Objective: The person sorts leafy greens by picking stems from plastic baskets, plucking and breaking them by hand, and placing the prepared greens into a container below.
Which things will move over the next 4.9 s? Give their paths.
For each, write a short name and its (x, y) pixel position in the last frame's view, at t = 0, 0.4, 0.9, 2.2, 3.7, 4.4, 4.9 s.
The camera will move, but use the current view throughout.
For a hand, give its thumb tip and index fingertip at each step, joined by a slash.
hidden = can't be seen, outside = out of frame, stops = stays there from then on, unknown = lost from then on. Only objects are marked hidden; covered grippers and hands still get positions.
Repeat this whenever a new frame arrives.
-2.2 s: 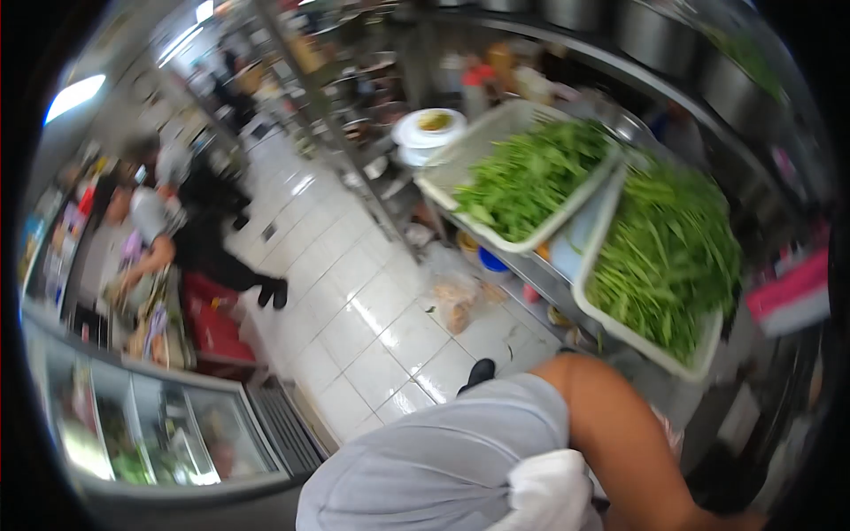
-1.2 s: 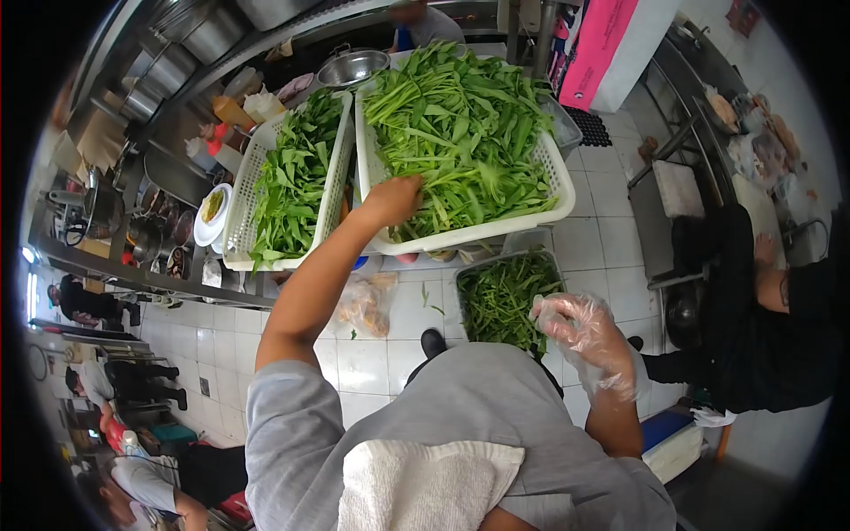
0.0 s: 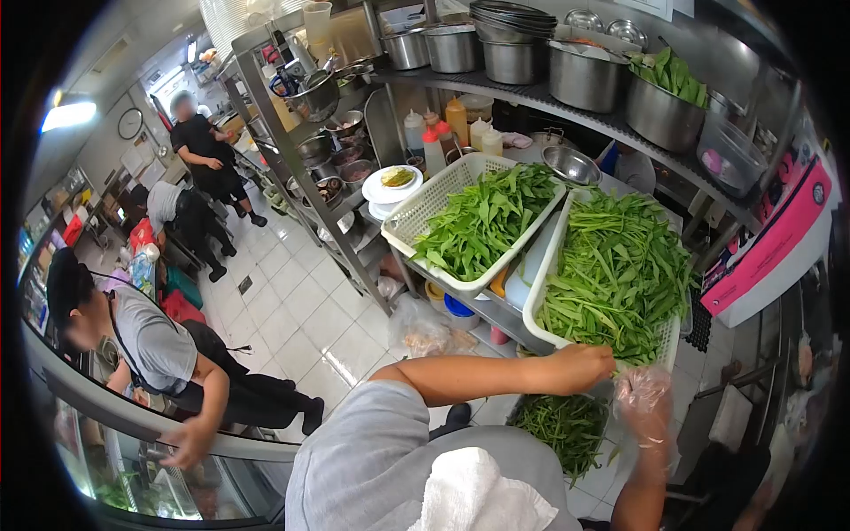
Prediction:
bunch of plucked leafy greens: hidden hidden (626, 470) (606, 443) (646, 475) (624, 478) (610, 456)
thin leafy green stem: (619, 364) (629, 397) hidden hidden hidden hidden hidden
cluster of long leafy stalks: hidden hidden hidden hidden hidden (658, 194) (605, 288)
left hand: (601, 372)/(602, 367) (624, 399)/(624, 396) (608, 391)/(622, 383) (581, 298)/(580, 294) (617, 392)/(626, 377) (624, 195)/(621, 184) (588, 284)/(579, 282)
right hand: (628, 380)/(629, 380) (636, 396)/(633, 400) (678, 438)/(678, 431) (619, 423)/(618, 409) (689, 446)/(680, 446) (658, 448)/(651, 448) (632, 422)/(624, 424)

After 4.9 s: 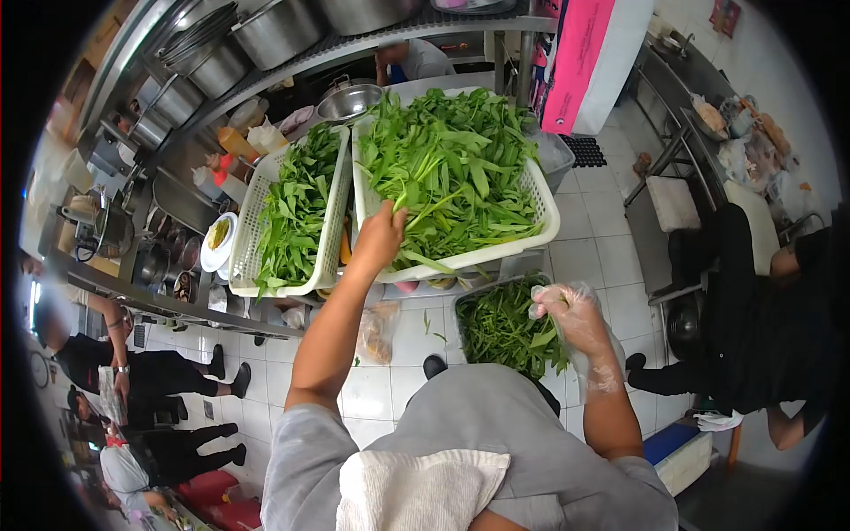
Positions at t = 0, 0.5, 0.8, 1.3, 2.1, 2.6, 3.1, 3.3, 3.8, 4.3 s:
bunch of plucked leafy greens: (550, 340) (515, 268) (501, 243) (484, 212) (534, 229) (631, 283) (606, 328) (595, 327) (577, 329) (563, 321)
cluster of long leafy stalks: (422, 192) (443, 181) (452, 202) (439, 225) (443, 236) (538, 318) hidden hidden hidden hidden
branching leafy green stalk: hidden hidden hidden hidden hidden hidden hidden hidden (455, 190) (410, 145)
left hand: (401, 203)/(393, 206) (417, 222)/(406, 224) (425, 240)/(413, 232) (425, 236)/(415, 235) (441, 247)/(434, 245) (533, 320)/(532, 297) (386, 174)/(383, 163) (398, 181)/(390, 167) (405, 172)/(391, 169) (356, 146)/(364, 146)
right hand: (547, 295)/(539, 301) (499, 254)/(502, 245) (452, 225)/(443, 213) (471, 154)/(472, 160) (475, 271)/(463, 261) (651, 245)/(643, 242) (625, 293)/(620, 291) (612, 290)/(606, 289) (584, 291)/(579, 291) (571, 287)/(567, 287)

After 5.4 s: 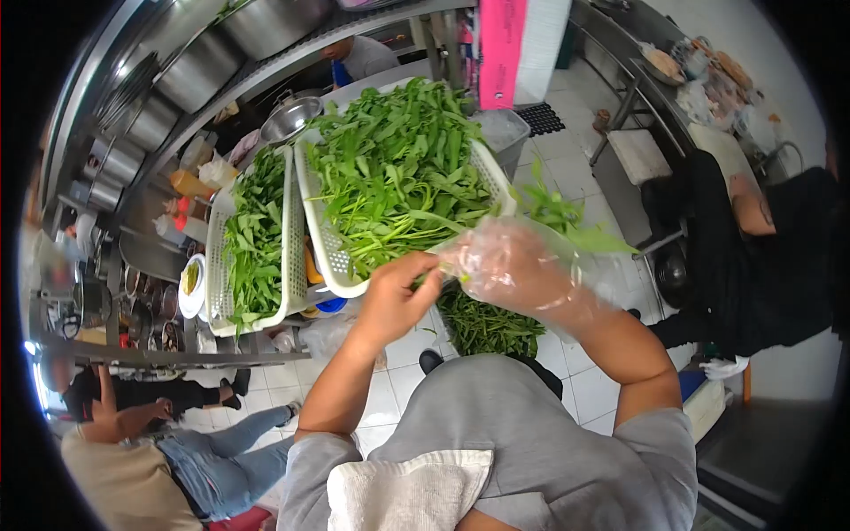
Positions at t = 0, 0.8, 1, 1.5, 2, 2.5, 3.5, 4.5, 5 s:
bunch of plucked leafy greens: (551, 215) (602, 293) (597, 291) (568, 303) (554, 314) (554, 312) (484, 212) (573, 286) (553, 308)
leafy green stalk: hidden hidden hidden hidden hidden (365, 165) (388, 226) hidden hidden
left hand: (437, 270)/(439, 259) (334, 209)/(333, 208) (350, 233)/(348, 230) (342, 222)/(339, 214) (378, 244)/(378, 229) (338, 198)/(335, 190) (387, 245)/(386, 246) (389, 245)/(390, 236) (385, 218)/(385, 210)
right hand: (473, 258)/(462, 252) (631, 243)/(623, 242) (618, 245)/(611, 243) (582, 252)/(575, 251) (559, 263)/(552, 264) (563, 259)/(558, 260) (401, 204)/(410, 203) (607, 205)/(594, 202) (551, 256)/(554, 244)

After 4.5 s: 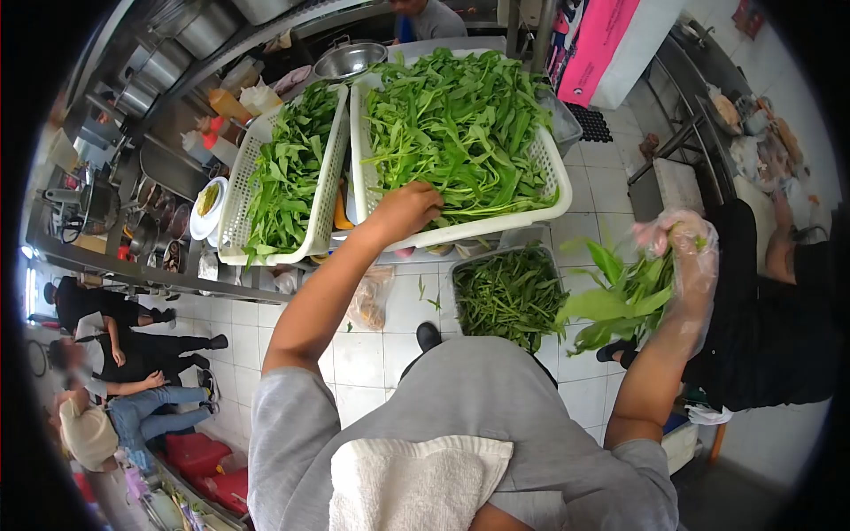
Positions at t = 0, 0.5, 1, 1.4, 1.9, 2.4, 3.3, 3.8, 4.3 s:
bunch of plucked leafy greens: (624, 295) (602, 311) (595, 186) (594, 171) (602, 253) (555, 253) (504, 180) (555, 170) (662, 150)
leafy green stalk: hidden (491, 139) (477, 191) hidden hidden hidden hidden hidden hidden
broad-leaved green stalk: hidden hidden hidden hidden (445, 211) (434, 161) (422, 181) (474, 186) (457, 194)
left hand: (435, 207)/(438, 197) (443, 178)/(444, 170) (468, 199)/(469, 191) (394, 165)/(398, 169) (427, 221)/(412, 194) (415, 174)/(414, 175) (430, 199)/(426, 189) (450, 221)/(443, 211) (430, 203)/(433, 202)
right hand: (675, 227)/(663, 221) (612, 260)/(617, 249) (492, 184)/(492, 179) (603, 116)/(601, 120) (615, 207)/(608, 209) (566, 202)/(569, 194) (519, 112)/(515, 120) (592, 96)/(574, 101) (705, 109)/(698, 106)

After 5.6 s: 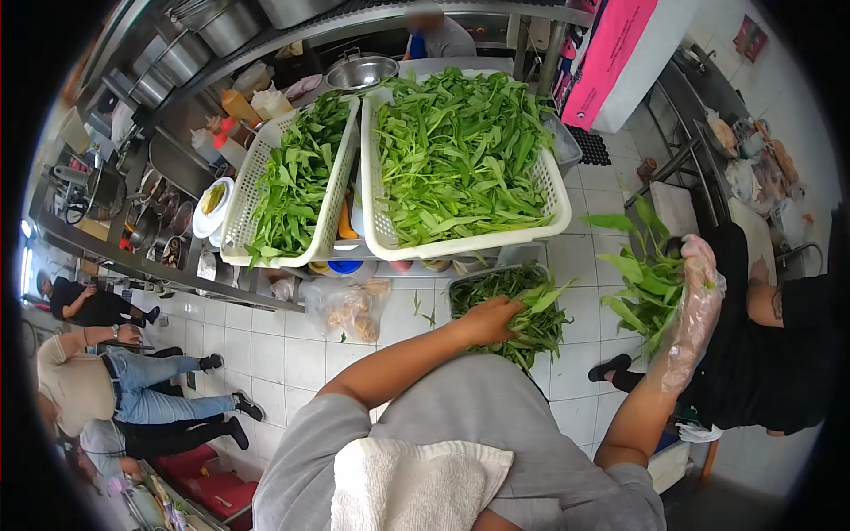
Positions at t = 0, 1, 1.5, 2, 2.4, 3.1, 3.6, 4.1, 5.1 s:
bunch of plucked leafy greens: (648, 281) (605, 323) (602, 327) (570, 310) (551, 213) (508, 240) (566, 249) (536, 256) (588, 325)
thin leafy green stem: hidden hidden (418, 155) (444, 208) (443, 219) (461, 196) (455, 194) (514, 252) hidden
left hand: (517, 330)/(521, 306) (393, 174)/(394, 168) (405, 161)/(403, 159) (429, 192)/(430, 200) (441, 217)/(436, 233) (443, 186)/(449, 196) (430, 174)/(440, 184) (498, 228)/(513, 244) (445, 183)/(440, 174)
right hand: (690, 251)/(684, 252) (633, 290)/(630, 291) (629, 291)/(625, 296) (584, 262)/(587, 258) (455, 225)/(462, 213) (504, 199)/(506, 196) (618, 215)/(614, 204) (561, 227)/(566, 213) (608, 286)/(614, 271)

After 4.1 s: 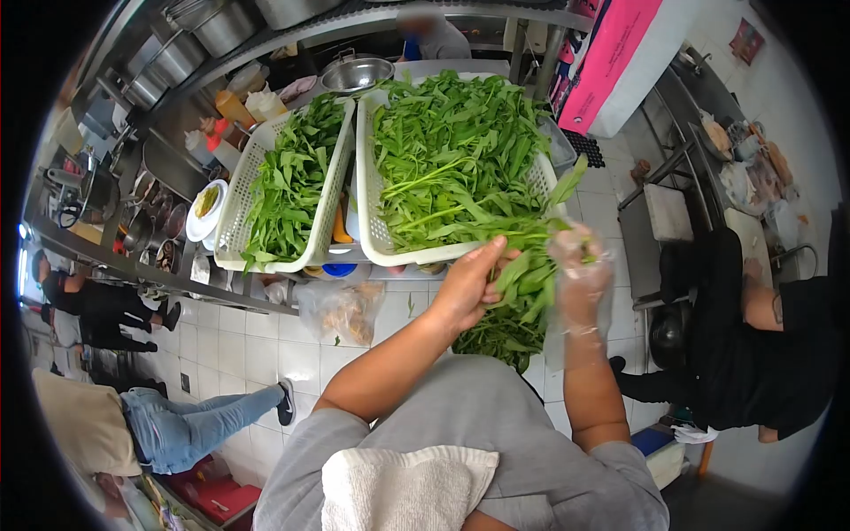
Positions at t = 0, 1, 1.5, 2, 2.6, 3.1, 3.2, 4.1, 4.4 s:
bunch of plucked leafy greens: (534, 263) (585, 331) (592, 226) (601, 282) (611, 318) (569, 297) (561, 265) (592, 230) (594, 253)
leafy green stalk: hidden (468, 152) (476, 218) (544, 277) hidden hidden hidden hidden hidden
long pale green stalk: hidden hidden hidden hidden (440, 170) (502, 161) (516, 172) hidden hidden
left hand: (495, 234)/(510, 250) (442, 189)/(436, 179) (466, 235)/(460, 227) (528, 308)/(530, 287) (404, 184)/(407, 172) (456, 186)/(454, 174) (470, 198)/(466, 187) (441, 203)/(438, 204) (439, 193)/(440, 198)
right hand: (559, 234)/(564, 220) (605, 292)/(610, 277) (501, 227)/(495, 211) (631, 229)/(621, 237) (645, 284)/(639, 285) (564, 260)/(572, 245) (543, 241)/(547, 222) (625, 178)/(610, 173) (599, 191)/(601, 185)

